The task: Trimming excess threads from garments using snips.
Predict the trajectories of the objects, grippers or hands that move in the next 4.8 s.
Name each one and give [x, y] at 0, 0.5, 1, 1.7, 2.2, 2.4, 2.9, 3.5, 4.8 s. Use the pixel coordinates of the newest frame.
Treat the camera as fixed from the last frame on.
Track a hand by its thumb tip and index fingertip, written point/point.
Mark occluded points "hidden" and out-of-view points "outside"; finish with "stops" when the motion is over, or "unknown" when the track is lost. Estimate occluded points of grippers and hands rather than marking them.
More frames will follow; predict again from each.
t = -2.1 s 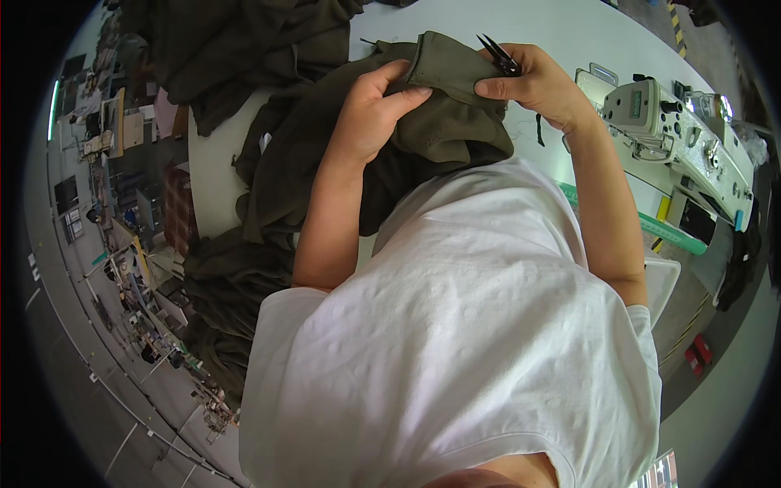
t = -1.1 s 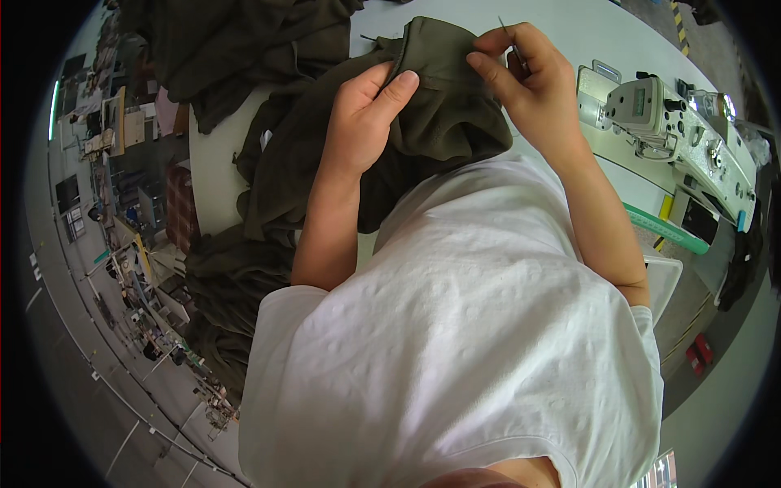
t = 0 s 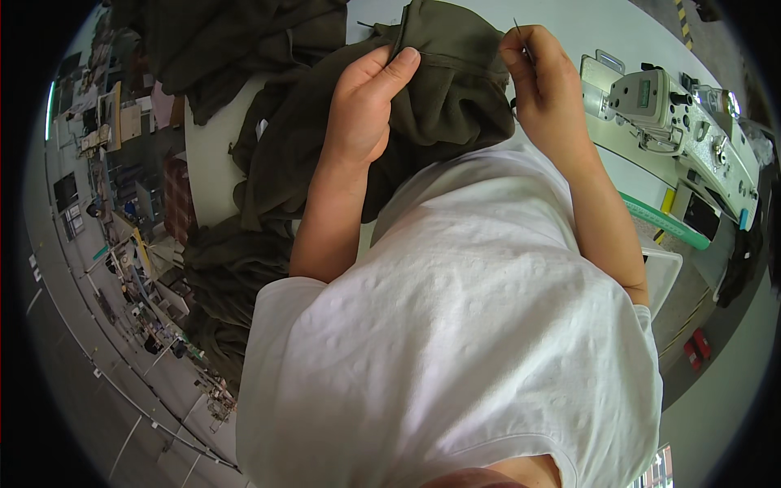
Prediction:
black thread snips: [525, 46] [515, 44] [504, 67] [484, 110] [474, 117] [465, 117] [472, 123] [472, 126] [500, 117]
left hand: [408, 48]/[436, 46] [402, 50]/[430, 47] [396, 88]/[411, 79] [400, 81]/[425, 72] [403, 85]/[429, 80] [409, 85]/[429, 79] [413, 83]/[422, 74] [425, 83]/[426, 81] [404, 76]/[410, 68]
right hand: [505, 51]/[508, 50] [487, 53]/[495, 42] [474, 120]/[461, 104] [466, 110]/[447, 122] [453, 112]/[440, 131] [448, 120]/[438, 135] [452, 124]/[439, 139] [456, 125]/[441, 138] [474, 119]/[462, 116]

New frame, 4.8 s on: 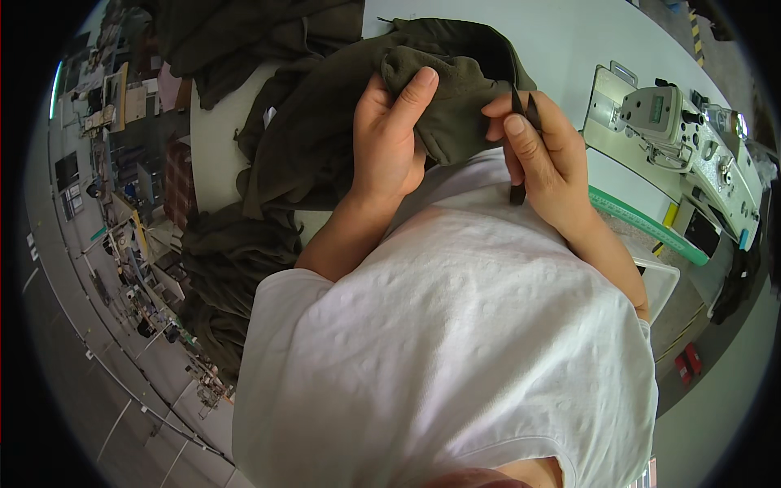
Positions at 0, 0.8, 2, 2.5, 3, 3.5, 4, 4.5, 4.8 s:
olive green garment: [437, 120] [439, 109] [442, 103] [453, 106] [445, 104] [448, 107] [418, 93] [447, 107] [451, 119]
black thread snips: [522, 122] [560, 29] [567, 56] [506, 81] [587, 74] [524, 117] [599, 66] [489, 64] [505, 46]
left hand: [428, 72]/[434, 65] [452, 55]/[457, 34] [434, 58]/[457, 44] [442, 65]/[464, 50] [438, 58]/[460, 44] [441, 65]/[463, 49] [402, 50]/[420, 30] [445, 53]/[455, 40] [468, 60]/[462, 47]
right hand: [496, 123]/[484, 118] [516, 33]/[521, 22] [522, 45]/[533, 49] [495, 69]/[496, 64] [553, 60]/[544, 59] [510, 94]/[509, 84] [588, 73]/[591, 69] [481, 68]/[493, 51] [494, 57]/[495, 42]

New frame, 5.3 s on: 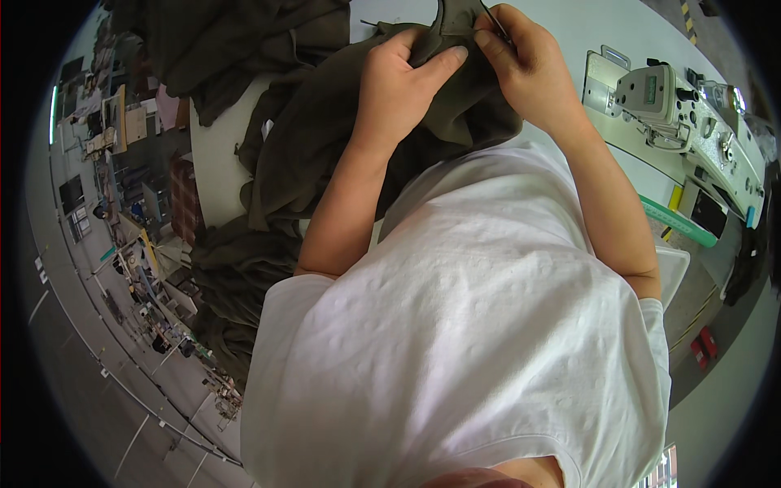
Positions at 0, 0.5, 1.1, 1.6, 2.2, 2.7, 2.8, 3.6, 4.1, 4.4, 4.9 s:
olive green garment: [437, 120] [419, 120] [414, 112] [411, 115] [407, 120] [408, 125] [408, 125] [413, 123] [418, 123] stops
black thread snips: [499, 29] [518, 24] [523, 131] [514, 136] [499, 106] [469, 126] [469, 126] [492, 97] [505, 80] [509, 92] [520, 70]
left hand: [458, 54]/[450, 49] [447, 53]/[450, 46] [410, 88]/[407, 61] [418, 94]/[410, 70] [432, 102]/[420, 79] [441, 110]/[424, 90] [439, 110]/[423, 91] [443, 105]/[426, 88] [452, 108]/[437, 93] [446, 107]/[434, 95] [419, 84]/[417, 59]
right hand: [478, 40]/[480, 39] [500, 28]/[504, 29] [500, 113]/[502, 109] [497, 130]/[501, 123] [486, 103]/[464, 117] [453, 133]/[455, 150] [453, 132]/[455, 150] [469, 103]/[474, 89] [489, 87]/[486, 87] [494, 84]/[492, 88] [475, 80]/[483, 31]

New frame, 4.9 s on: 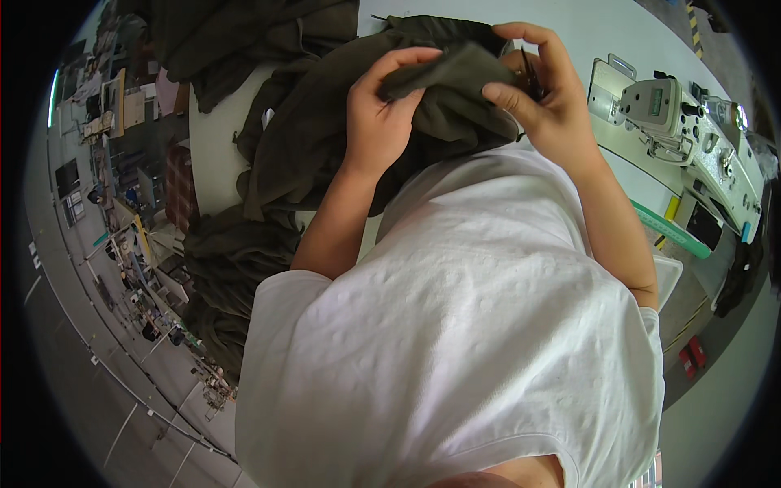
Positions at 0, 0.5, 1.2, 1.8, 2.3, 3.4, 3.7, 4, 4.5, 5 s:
olive green garment: [427, 122] [437, 112] [446, 121] [442, 123] [443, 116] [437, 110] stops
black thread snips: [531, 76] [525, 74] [508, 34] [488, 52] [535, 38] [489, 145] [500, 149] [516, 113] [493, 104] [499, 100]
left hand: [428, 83]/[427, 57] [442, 67]/[451, 55] [454, 55]/[447, 45] [455, 55]/[456, 47] [454, 63]/[461, 51] [417, 80]/[443, 54] [411, 80]/[449, 52] [411, 75]/[449, 47] [411, 76]/[451, 51] [412, 79]/[454, 55]
right hand: [486, 83]/[497, 34] [494, 50]/[503, 34] [474, 44]/[471, 50] [471, 54]/[474, 45] [489, 49]/[492, 21] [491, 131]/[468, 102] [489, 128]/[479, 100] [489, 126]/[486, 122] [479, 108]/[473, 123] [483, 104]/[474, 118]

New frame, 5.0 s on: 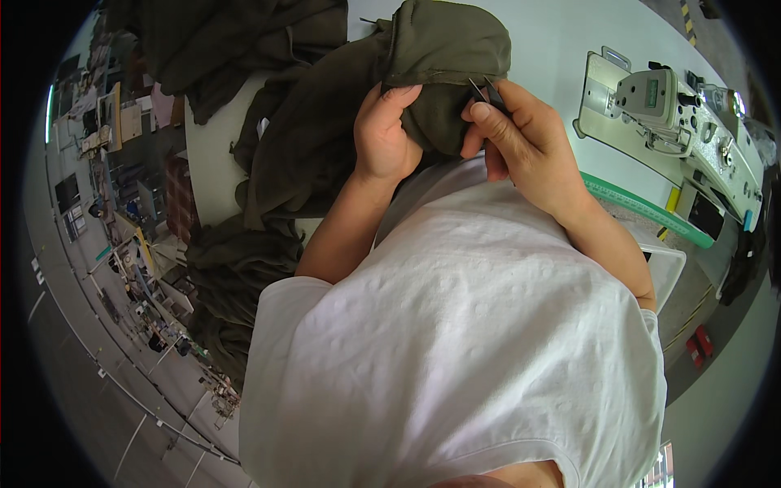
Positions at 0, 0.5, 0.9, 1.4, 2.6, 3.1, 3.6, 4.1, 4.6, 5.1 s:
olive green garment: [427, 116] [427, 114] [425, 113] [397, 102] [421, 121] [432, 124] [431, 120] [435, 122] [440, 123] [453, 121]
black thread snips: [492, 100] [545, 101] [517, 93] [572, 62] [502, 39] [485, 49] [513, 34] [508, 81] [520, 54] [520, 49]
left hand: [403, 82]/[445, 56] [407, 80]/[442, 47] [403, 78]/[439, 45] [371, 56]/[391, 33] [420, 54]/[410, 48] [440, 68]/[434, 75] [431, 61]/[437, 67] [441, 70]/[454, 65] [442, 88]/[434, 88] [455, 75]/[456, 61]
right hand: [475, 105]/[468, 120] [506, 84]/[508, 72] [523, 85]/[507, 81] [574, 69]/[569, 64] [470, 55]/[478, 55] [460, 66]/[459, 53] [469, 59]/[474, 38] [475, 74]/[481, 62] [481, 71]/[483, 73] [482, 59]/[485, 63]

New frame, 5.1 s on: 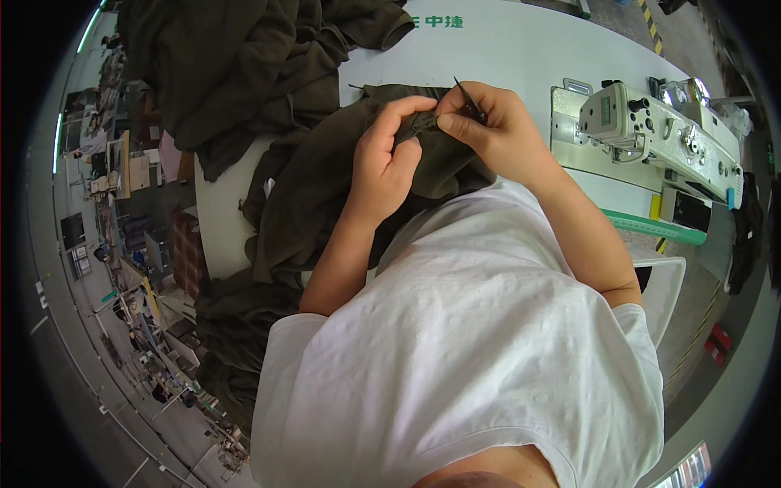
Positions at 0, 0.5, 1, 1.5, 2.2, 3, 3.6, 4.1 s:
olive green garment: [425, 171] [348, 175] [376, 174] [363, 160] [335, 176] [370, 169] [387, 179] [398, 181]
black thread snips: [471, 104] [474, 159] [495, 164] [498, 166] hidden hidden [526, 186] [510, 236]
left hand: [422, 134]/[422, 122] [426, 156]/[420, 151] [458, 180]/[452, 176] [468, 175]/[464, 161] [441, 143]/[443, 140] [479, 171]/[479, 170] [485, 189]/[488, 183] [492, 198]/[491, 192]
right hand: [442, 118]/[445, 120] [446, 168]/[453, 168] [469, 175]/[471, 176] [478, 171]/[476, 176] [458, 125]/[448, 117] [492, 176]/[492, 173] [499, 194]/[503, 188] [519, 217]/[493, 228]

